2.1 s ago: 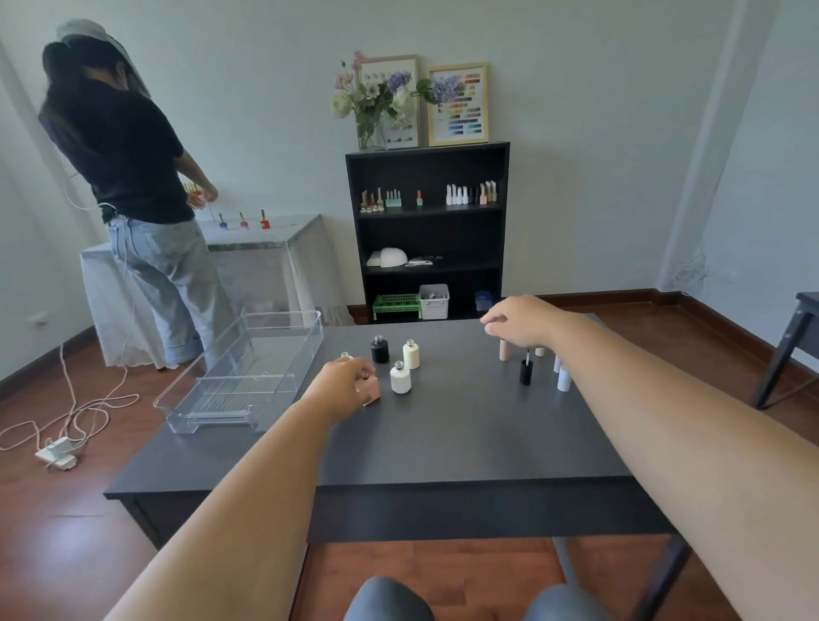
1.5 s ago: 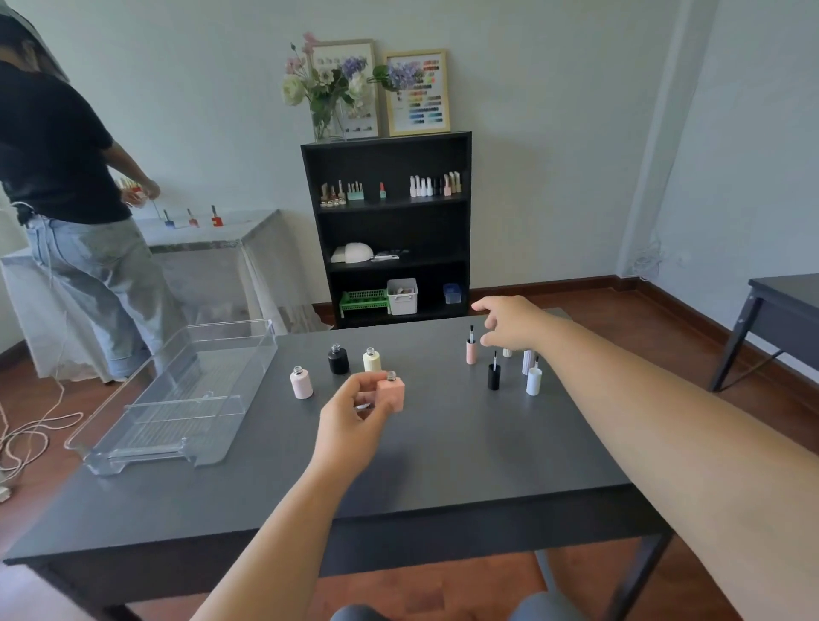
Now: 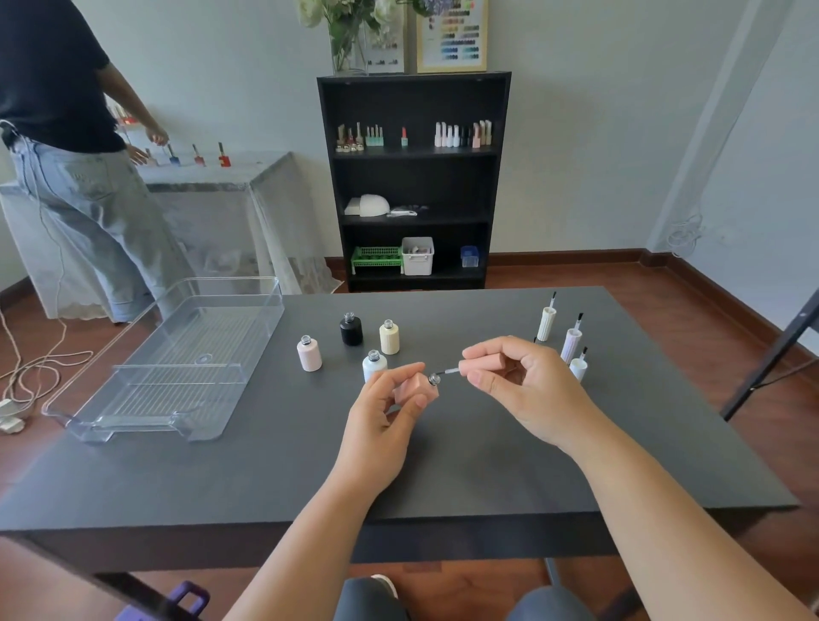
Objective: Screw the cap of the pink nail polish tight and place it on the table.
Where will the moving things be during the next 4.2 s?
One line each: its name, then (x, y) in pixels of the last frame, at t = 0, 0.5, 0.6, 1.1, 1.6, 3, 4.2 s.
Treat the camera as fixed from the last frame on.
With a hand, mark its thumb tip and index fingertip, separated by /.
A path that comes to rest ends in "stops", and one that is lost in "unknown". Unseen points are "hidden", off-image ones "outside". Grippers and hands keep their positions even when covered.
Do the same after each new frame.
pink square nail polish bottle: (416, 389) (419, 391) (421, 391) (426, 397) (430, 402) (436, 401) (452, 313)
pink brush cap: (482, 365) (468, 375) (465, 380) (468, 394) (475, 403) (477, 401) (454, 292)
left hand: (421, 394)/(423, 366) (424, 396)/(428, 367) (426, 399)/(432, 372) (432, 409)/(436, 384) (436, 413)/(442, 387) (443, 410)/(447, 386) (395, 335)/(382, 314)
right hand: (469, 373)/(464, 359) (462, 379)/(449, 369) (462, 383)/(444, 373) (477, 401)/(463, 381) (476, 418)/(470, 396) (475, 406)/(474, 382) (453, 289)/(449, 289)

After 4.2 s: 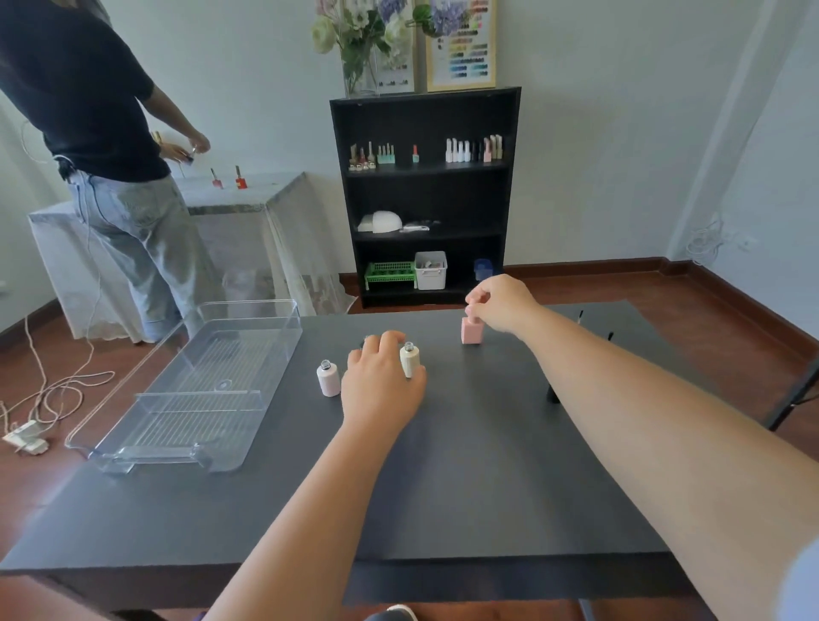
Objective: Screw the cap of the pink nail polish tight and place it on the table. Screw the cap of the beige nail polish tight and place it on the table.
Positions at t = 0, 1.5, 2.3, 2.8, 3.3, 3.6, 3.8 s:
beige nail polish bottle: (409, 361) (445, 396) (437, 427) (441, 427) (433, 420) stops
beige brush cap: hidden (497, 342) (512, 391) (502, 397) (483, 418) stops
left hand: (415, 357)/(401, 334) (458, 386)/(437, 380) (459, 436)/(448, 411) (463, 437)/(452, 412) (453, 435)/(445, 401) stops
right hand: (472, 307)/(469, 307) (498, 372)/(517, 355) (495, 400)/(494, 382) (485, 406)/(484, 392) (465, 420)/(464, 414) (465, 407)/(458, 396) (482, 425)/(481, 399)

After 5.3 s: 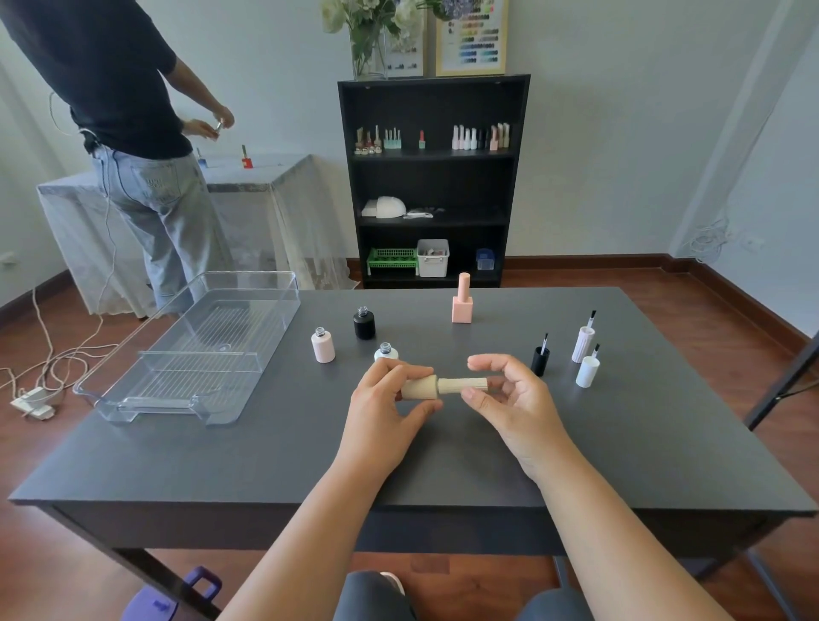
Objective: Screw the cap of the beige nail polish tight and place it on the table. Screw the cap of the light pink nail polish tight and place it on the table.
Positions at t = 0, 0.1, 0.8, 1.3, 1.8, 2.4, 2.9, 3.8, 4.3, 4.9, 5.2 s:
beige nail polish bottle: (420, 388) (420, 388) (419, 386) (424, 387) (426, 314) (429, 323) stops
beige brush cap: (462, 385) (462, 386) (461, 380) (458, 362) (426, 286) (429, 293) stops
light pink nail polish bottle: (322, 347) (322, 347) (322, 347) (322, 347) (322, 347) (324, 345) (359, 321) (461, 384) (456, 386) (461, 390) (465, 392)
light pink brush cap: (584, 344) (584, 344) (584, 344) (584, 344) (584, 344) (584, 344) (584, 344) (610, 298) (535, 369) (523, 378) (515, 384)
left hand: (437, 404)/(432, 373) (438, 404)/(433, 374) (440, 402)/(432, 374) (443, 397)/(434, 373) (405, 371)/(392, 359) (334, 347)/(304, 329) (372, 329)/(360, 313) (467, 398)/(470, 369) (464, 401)/(467, 370) (468, 404)/(473, 372) (471, 407)/(478, 373)
right hand: (462, 389)/(467, 366) (464, 391)/(466, 372) (462, 388)/(465, 365) (457, 360)/(454, 353) (425, 283)/(422, 282) (498, 240)/(495, 229) (621, 334)/(607, 312) (600, 303)/(594, 290) (528, 377)/(513, 355) (517, 383)/(500, 362) (517, 391)/(492, 371)

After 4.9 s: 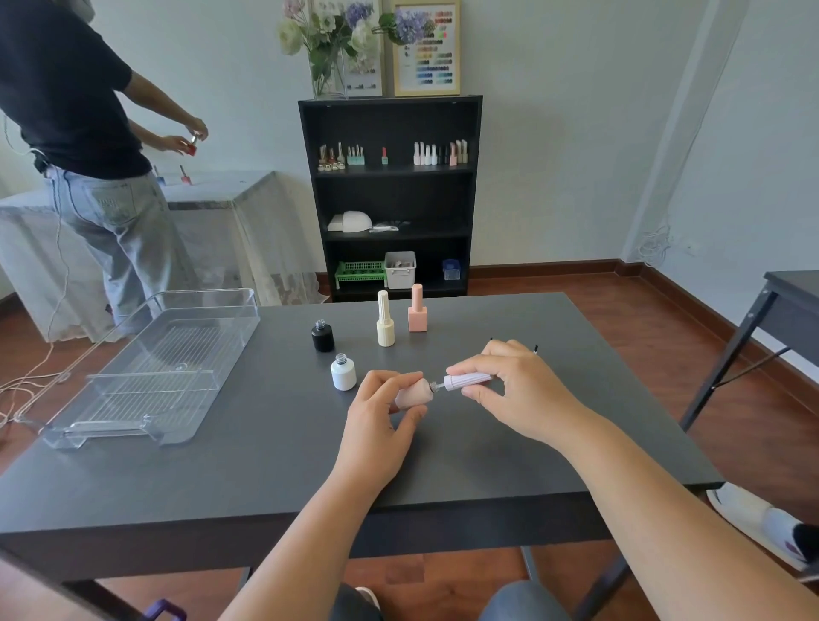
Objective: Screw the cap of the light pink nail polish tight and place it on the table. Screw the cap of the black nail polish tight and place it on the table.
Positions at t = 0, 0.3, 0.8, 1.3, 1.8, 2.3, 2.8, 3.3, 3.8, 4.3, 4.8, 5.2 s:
light pink nail polish bottle: (413, 394) (417, 396) (422, 400) (422, 398) (421, 397) (418, 397) (420, 398) (418, 398) (416, 396) (415, 363) (402, 338) (398, 339)
light pink brush cap: (467, 379) (461, 386) (462, 386) (465, 390) (464, 391) (462, 387) (462, 392) (460, 389) (455, 381) (432, 332) (407, 312) (402, 311)
left hand: (420, 407)/(423, 376) (423, 410)/(427, 377) (428, 412)/(433, 382) (427, 411)/(433, 380) (426, 410)/(433, 382) (426, 410)/(432, 382) (427, 411)/(433, 381) (427, 410)/(433, 380) (425, 410)/(427, 381) (409, 394)/(393, 371) (321, 342)/(309, 335) (331, 342)/(312, 321)
right hand: (462, 385)/(446, 365) (463, 392)/(440, 375) (464, 394)/(455, 385) (465, 397)/(457, 388) (468, 403)/(460, 378) (465, 397)/(461, 378) (465, 401)/(459, 388) (464, 392)/(461, 378) (465, 377)/(456, 366) (428, 321)/(424, 323) (402, 306)/(405, 309) (436, 324)/(438, 296)

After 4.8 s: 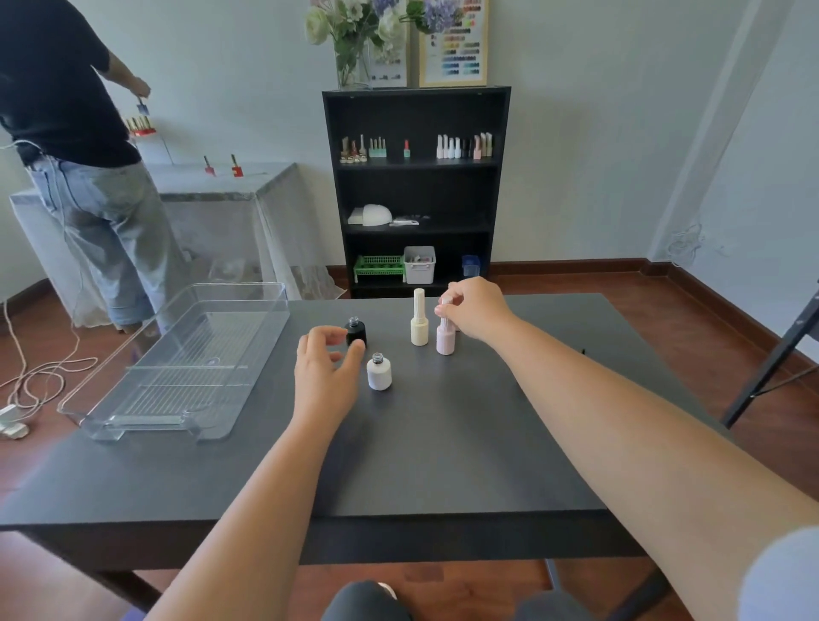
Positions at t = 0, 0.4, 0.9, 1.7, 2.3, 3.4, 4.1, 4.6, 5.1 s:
black nail polish bottle: (356, 333) (356, 334) (346, 325) (395, 414) (393, 416) (401, 429) stops
black brush cap: (534, 359) (534, 359) (522, 366) (449, 353) (431, 369) (438, 419) stops
left hand: (358, 341)/(346, 333) (365, 340)/(344, 318) (354, 327)/(345, 311) (411, 427)/(398, 390) (410, 428)/(395, 389) (414, 446)/(408, 408) stops
right hand: (440, 305)/(441, 308) (477, 326)/(477, 296) (522, 366)/(513, 360) (440, 360)/(442, 328) (423, 375)/(425, 343) (446, 380)/(457, 430) (440, 395)/(446, 407) (434, 402)/(442, 403) (434, 398)/(434, 404)

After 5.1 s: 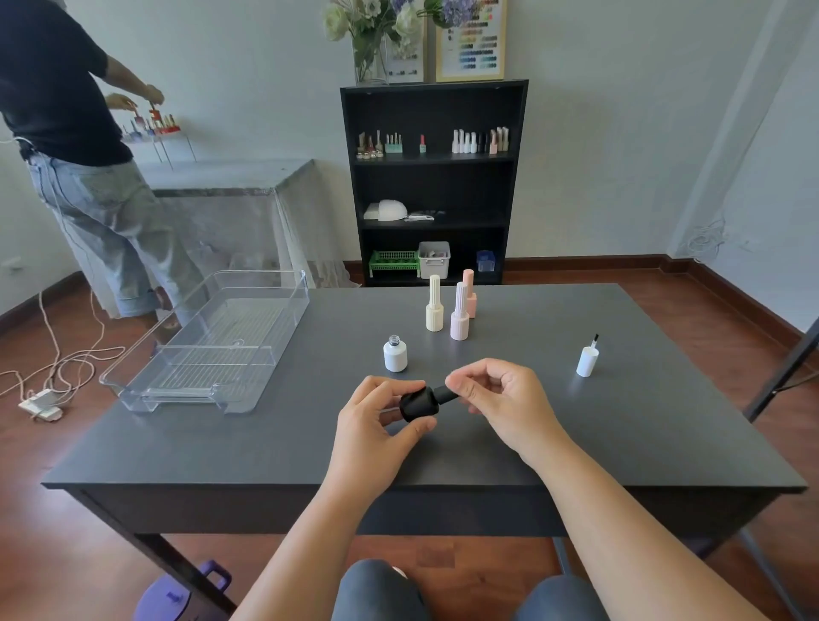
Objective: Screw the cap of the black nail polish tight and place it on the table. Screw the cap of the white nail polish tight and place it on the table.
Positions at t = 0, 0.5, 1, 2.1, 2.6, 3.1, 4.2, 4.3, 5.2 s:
black nail polish bottle: (418, 405) (419, 406) (422, 407) (373, 318) (403, 315) stops
black brush cap: (447, 393) (448, 395) (455, 395) (376, 290) (401, 295) stops
white nail polish bottle: (395, 356) (395, 356) (395, 356) (395, 356) (395, 356) (398, 354) (420, 367) (420, 367) (435, 375)
white brush cap: (587, 361) (587, 361) (587, 361) (587, 361) (587, 361) (588, 355) (489, 367) (487, 369) (469, 372)
left hand: (432, 422)/(425, 386) (431, 422)/(424, 388) (433, 423)/(428, 388) (388, 320)/(376, 299) (408, 321)/(403, 302) (389, 313)/(393, 326) (430, 381)/(424, 361) (431, 380)/(424, 360) (442, 390)/(442, 358)
right hand: (448, 375)/(449, 381) (454, 376)/(450, 383) (464, 365)/(451, 383) (510, 371)/(513, 355) (501, 381)/(496, 374) (581, 363)/(590, 354) (476, 376)/(472, 348) (476, 378)/(471, 350) (482, 380)/(464, 357)

